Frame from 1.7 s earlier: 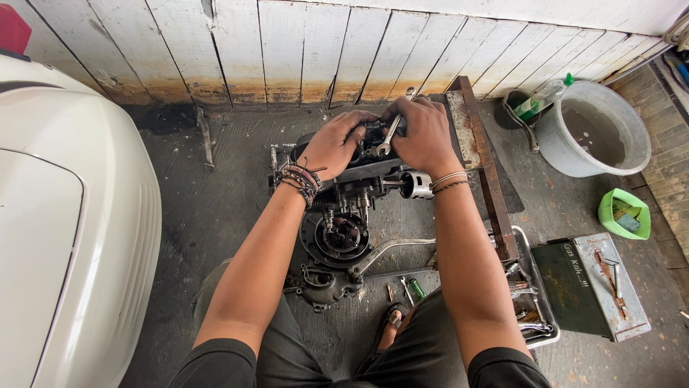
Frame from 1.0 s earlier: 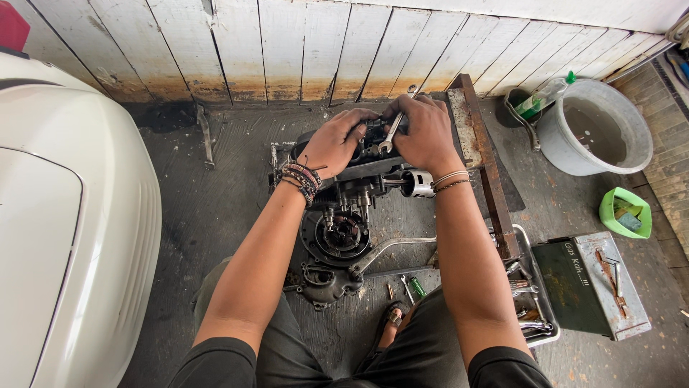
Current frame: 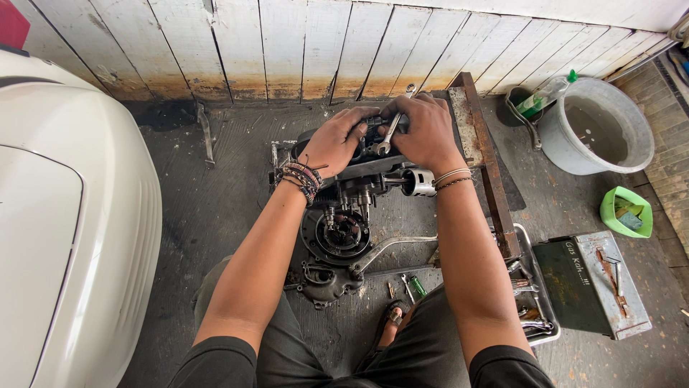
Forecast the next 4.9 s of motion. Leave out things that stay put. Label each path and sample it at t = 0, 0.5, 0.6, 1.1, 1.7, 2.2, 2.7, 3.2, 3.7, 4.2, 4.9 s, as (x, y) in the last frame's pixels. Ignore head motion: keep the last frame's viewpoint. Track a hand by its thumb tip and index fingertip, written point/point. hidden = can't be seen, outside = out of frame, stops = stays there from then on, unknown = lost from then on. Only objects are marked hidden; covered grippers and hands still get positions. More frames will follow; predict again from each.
silver combination wrench: (396, 119) (395, 119) (396, 119) (398, 118) (398, 119) (399, 119) (399, 119) (421, 119) (428, 166) (446, 170) (450, 170)
small dark metal lever part: hidden hidden hidden hidden hidden hidden hidden hidden (413, 159) (419, 160) (426, 154)
left hand: (364, 119)/(376, 106) (364, 119)/(376, 105) (363, 120)/(375, 106) (364, 118)/(376, 106) (364, 120)/(375, 107) (365, 122)/(375, 110) (358, 113)/(357, 88) (384, 111)/(383, 106) (408, 164)/(404, 158) (412, 164)/(411, 155) (424, 160)/(422, 154)
right hand: (377, 128)/(386, 117) (378, 129)/(386, 118) (379, 130)/(387, 119) (382, 129)/(391, 118) (381, 129)/(390, 116) (381, 128)/(391, 116) (385, 129)/(391, 115) (404, 128)/(410, 107) (406, 164)/(415, 154) (422, 166)/(424, 157) (424, 165)/(431, 157)

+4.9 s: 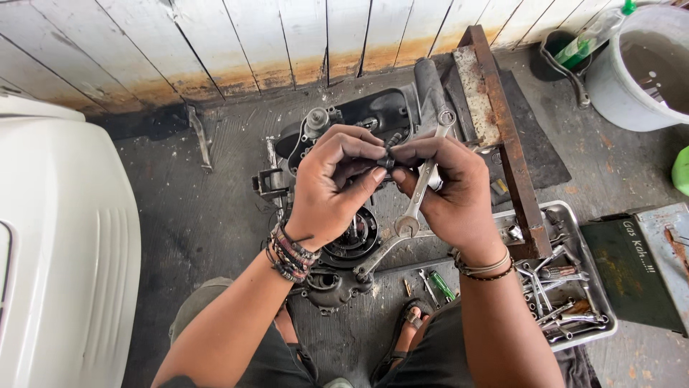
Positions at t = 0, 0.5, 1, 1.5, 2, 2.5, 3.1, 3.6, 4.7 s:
silver combination wrench: (425, 175) (442, 173) (457, 172) (442, 169) (441, 173) (441, 174) (442, 177) (451, 176) (496, 162)
small dark metal lever part: (389, 157) (404, 148) (417, 148) (401, 148) (402, 150) (401, 151) (404, 152) (409, 154) (460, 131)
left hand: (384, 167)/(380, 160) (398, 158)/(391, 144) (405, 156)/(398, 143) (385, 148)/(380, 136) (385, 151)/(379, 138) (385, 151)/(383, 141) (385, 152)/(386, 143) (395, 161)/(392, 149) (331, 115)/(326, 102)
right hand: (389, 171)/(398, 160) (406, 162)/(416, 152) (419, 156)/(435, 151) (403, 159)/(416, 148) (404, 164)/(418, 154) (404, 164)/(416, 155) (407, 163)/(419, 156) (415, 164)/(418, 158) (470, 146)/(463, 140)

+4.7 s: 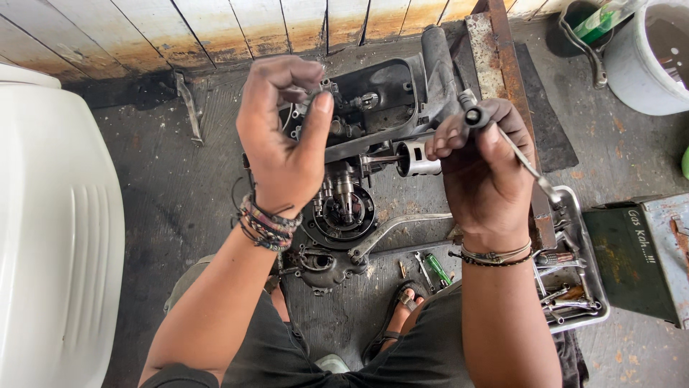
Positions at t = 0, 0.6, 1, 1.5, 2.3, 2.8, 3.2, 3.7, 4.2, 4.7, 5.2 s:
silver combination wrench: (514, 151) (498, 152) (498, 154) (496, 153) (497, 153) (498, 154) (503, 153) (491, 155) (489, 156) (484, 156) (481, 157)
small dark metal lever part: (474, 113) (456, 111) (456, 115) (452, 116) (453, 116) (453, 116) (459, 116) (446, 119) (440, 121) (433, 131) (430, 133)
small metal ring: hidden hidden hidden hidden hidden (348, 80) (417, 113) (428, 125) hidden hidden hidden
left hand: (323, 90)/(317, 73) (334, 101)/(329, 76) (333, 97)/(330, 84) (332, 96)/(328, 86) (333, 96)/(328, 85) (347, 90)/(348, 71) (421, 124)/(419, 102) (427, 135)/(430, 112) (431, 134)/(431, 114) (426, 144)/(428, 123) (420, 145)/(425, 126)
right hand: (484, 131)/(475, 124) (467, 130)/(464, 122) (468, 134)/(464, 123) (464, 134)/(463, 124) (467, 133)/(464, 122) (467, 134)/(464, 125) (472, 134)/(466, 120) (459, 136)/(458, 122) (455, 138)/(453, 126) (446, 138)/(449, 132) (444, 138)/(449, 134)

